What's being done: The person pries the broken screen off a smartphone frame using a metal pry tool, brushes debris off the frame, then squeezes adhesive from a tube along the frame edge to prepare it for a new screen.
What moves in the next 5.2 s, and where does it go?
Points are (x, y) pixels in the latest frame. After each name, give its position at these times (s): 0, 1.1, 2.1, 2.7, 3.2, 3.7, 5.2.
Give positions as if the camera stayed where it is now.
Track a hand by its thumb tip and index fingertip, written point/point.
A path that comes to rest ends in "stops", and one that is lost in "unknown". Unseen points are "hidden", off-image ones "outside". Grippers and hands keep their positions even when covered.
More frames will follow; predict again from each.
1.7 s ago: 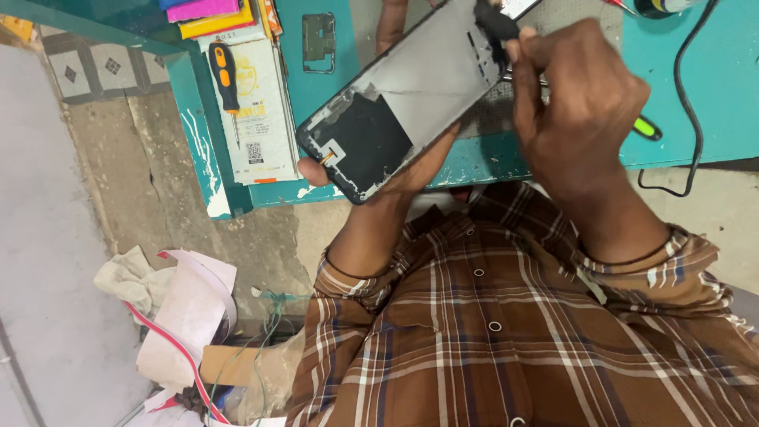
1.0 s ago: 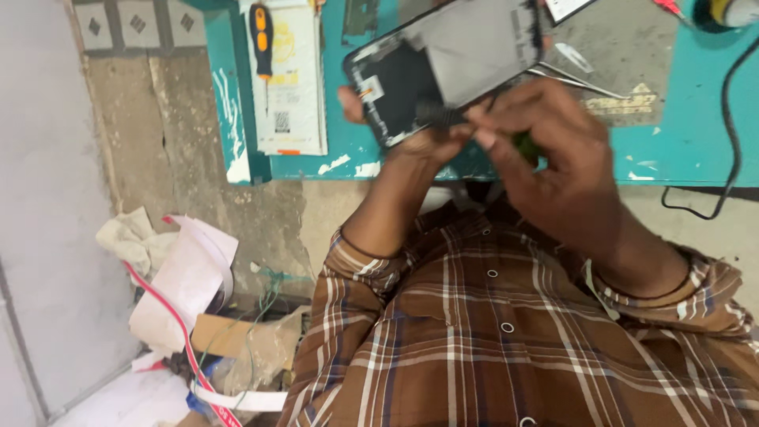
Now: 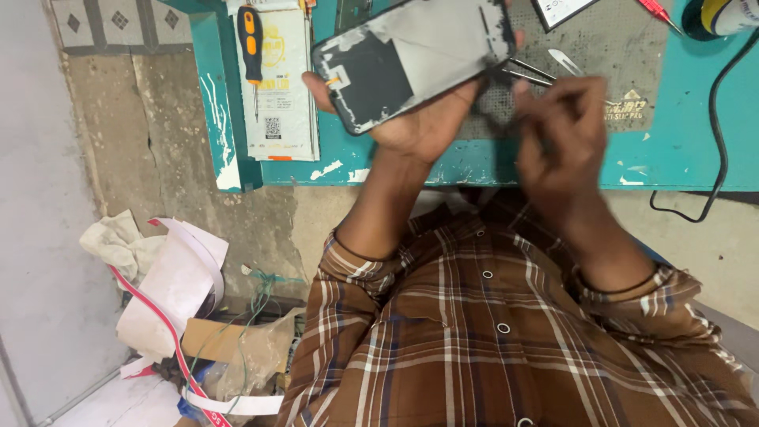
black and silver smartphone frame: (413, 59) (464, 36) (475, 51) (497, 67) (510, 94) (514, 95) (504, 104)
green and black brush: (557, 102) (537, 136) (517, 165) (664, 74) (640, 24) outside hidden
left hand: (307, 91)/(428, 7) (408, 23)/(406, 3) outside (486, 10)/outside (518, 32)/(521, 9) (518, 34)/(522, 11) (521, 46)/(522, 24)
right hand: (522, 110)/(516, 99) (522, 99)/(530, 88) (491, 142)/(481, 144) (628, 60)/(642, 77) (546, 27)/(602, 18) (587, 50)/(631, 34) unknown

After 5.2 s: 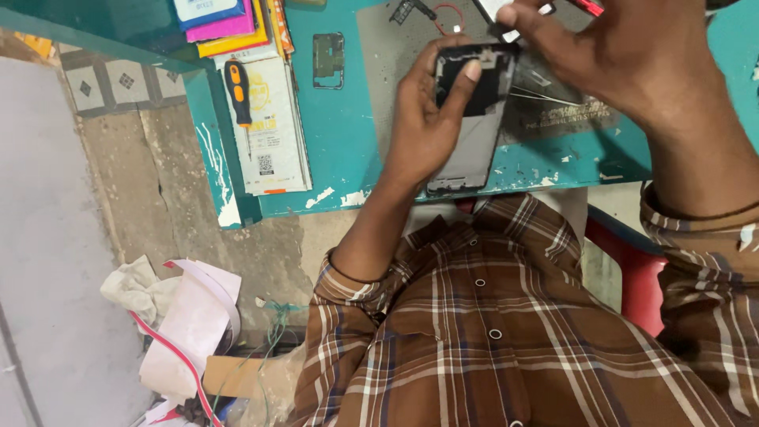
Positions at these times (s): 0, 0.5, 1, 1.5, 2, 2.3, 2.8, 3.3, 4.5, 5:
black and silver smartphone frame: (472, 121) (476, 122) (473, 127) (483, 125) (480, 124) (481, 125) (472, 127) (471, 124) (380, 135) (411, 155)
green and black brush: hidden hidden hidden (518, 21) (495, 26) (494, 22) (548, 3) (506, 65) hidden hidden
left hand: (477, 68)/(477, 48) (483, 73)/(482, 51) (478, 75)/(477, 52) (487, 85)/(486, 57) (486, 84)/(485, 59) (487, 88)/(486, 67) (477, 80)/(476, 63) (475, 83)/(473, 54) (352, 101)/(344, 82) (357, 139)/(352, 128)

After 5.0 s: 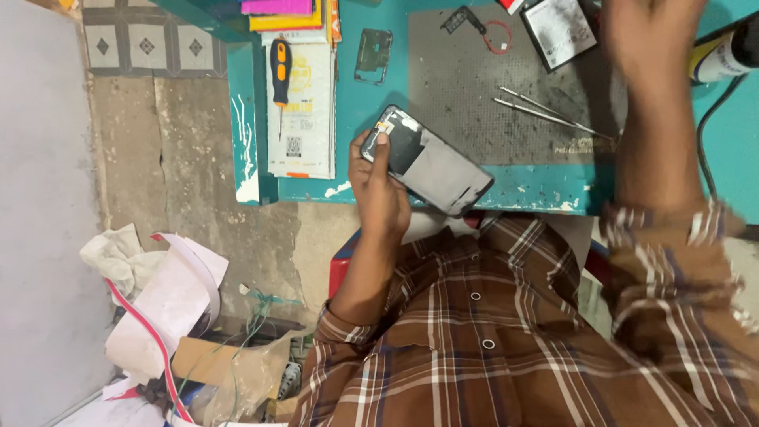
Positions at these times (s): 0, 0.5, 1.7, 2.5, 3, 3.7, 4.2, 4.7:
black and silver smartphone frame: (427, 161) (473, 114) (483, 129) (483, 129) (483, 129) (483, 129) (474, 113) (477, 109)
red and white adhesive tube: (510, 5) outside (535, 127) (525, 134) (682, 105) (603, 57) (560, 69) (527, 94)
small white tube cap: hidden hidden (471, 54) (463, 67) (393, 55) stops
left hand: (381, 138)/(376, 128) (454, 119)/(414, 91) (487, 54)/(520, 4) (472, 73)/(472, 57) (408, 51)/(392, 34) (470, 161)/(418, 119) (481, 136)/(436, 90) (520, 173)/(452, 61)

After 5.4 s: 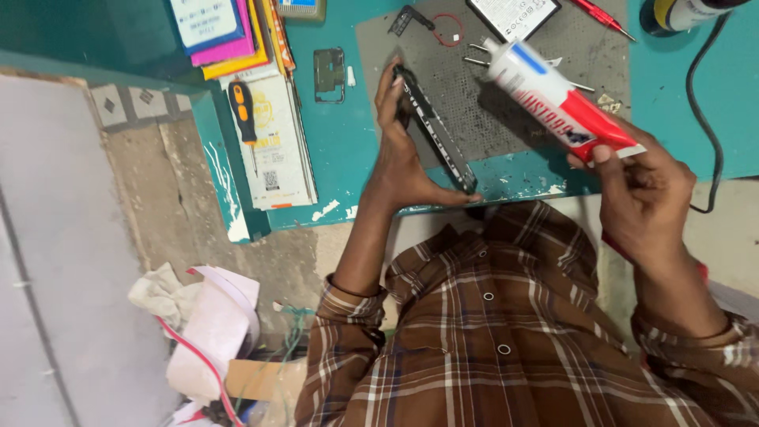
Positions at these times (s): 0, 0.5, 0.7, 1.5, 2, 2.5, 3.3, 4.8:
black and silver smartphone frame: (435, 128) (438, 123) (438, 118) (434, 107) (434, 109) stops
red and white adhesive tube: (557, 102) (495, 102) (487, 89) (479, 74) (475, 73) (477, 81) (482, 94) (489, 110)
left hand: (482, 201)/(402, 79) (478, 197)/(393, 71) (481, 196)/(394, 65) (484, 191)/(394, 53) (484, 192)/(394, 53) (482, 192)/(395, 57) (480, 193)/(395, 59) (474, 185)/(390, 59)
right hand: (599, 149)/(596, 121) (538, 138)/(538, 104) (541, 139)/(534, 90) (554, 125)/(529, 72) (551, 112)/(520, 68) (548, 116)/(519, 77) (555, 135)/(527, 93) (582, 153)/(537, 105)

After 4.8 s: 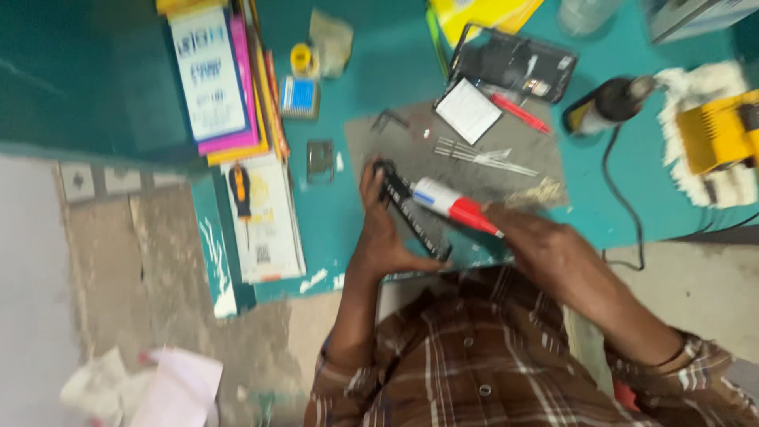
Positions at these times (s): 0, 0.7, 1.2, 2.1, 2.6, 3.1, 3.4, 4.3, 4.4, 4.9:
red and white adhesive tube: (455, 206) (458, 214) (463, 221) (475, 233) (481, 242) (483, 245) (486, 250) (494, 259) stops
right hand: (530, 240)/(492, 205) (516, 248)/(493, 215) (528, 255)/(498, 219) (538, 265)/(513, 234) (543, 277)/(521, 243) (548, 287)/(526, 251) (552, 291)/(528, 254) (560, 303)/(535, 266) (561, 303)/(536, 267) (566, 308)/(538, 270)

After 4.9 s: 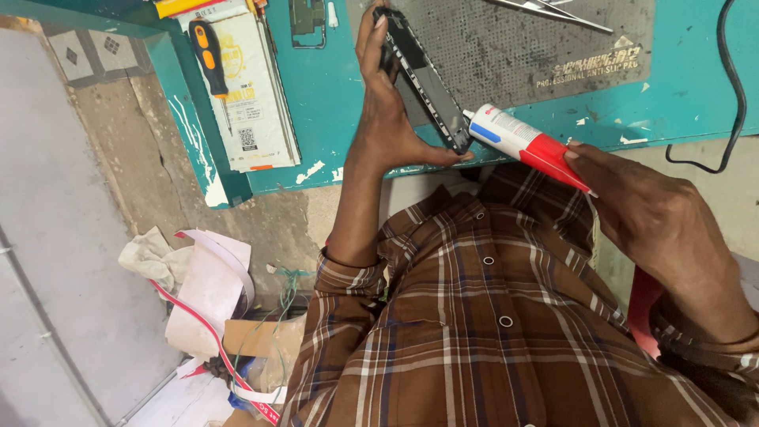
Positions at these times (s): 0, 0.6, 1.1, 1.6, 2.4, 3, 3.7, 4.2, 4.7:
black and silver smartphone frame: (423, 81) (425, 81) (425, 81) (426, 81) (401, 79) (462, 76) (413, 80) (385, 105) (390, 112)
red and white adhesive tube: (527, 145) (533, 151) (538, 159) (541, 164) (605, 124) outside outside (528, 78) (485, 83)
left hand: (473, 159)/(379, 28) (475, 156)/(379, 26) (476, 158)/(380, 28) (474, 156)/(381, 28) (466, 156)/(347, 57) (534, 150)/(399, 81) (453, 125)/(378, 38) (438, 129)/(352, 78) (443, 136)/(356, 83)
right hand: (602, 202)/(578, 154) (611, 213)/(585, 163) (612, 218)/(586, 168) (618, 221)/(591, 172) (652, 152)/(639, 137) (577, 11)/outside (618, 9)/outside (576, 116)/(572, 91) (534, 118)/(532, 87)

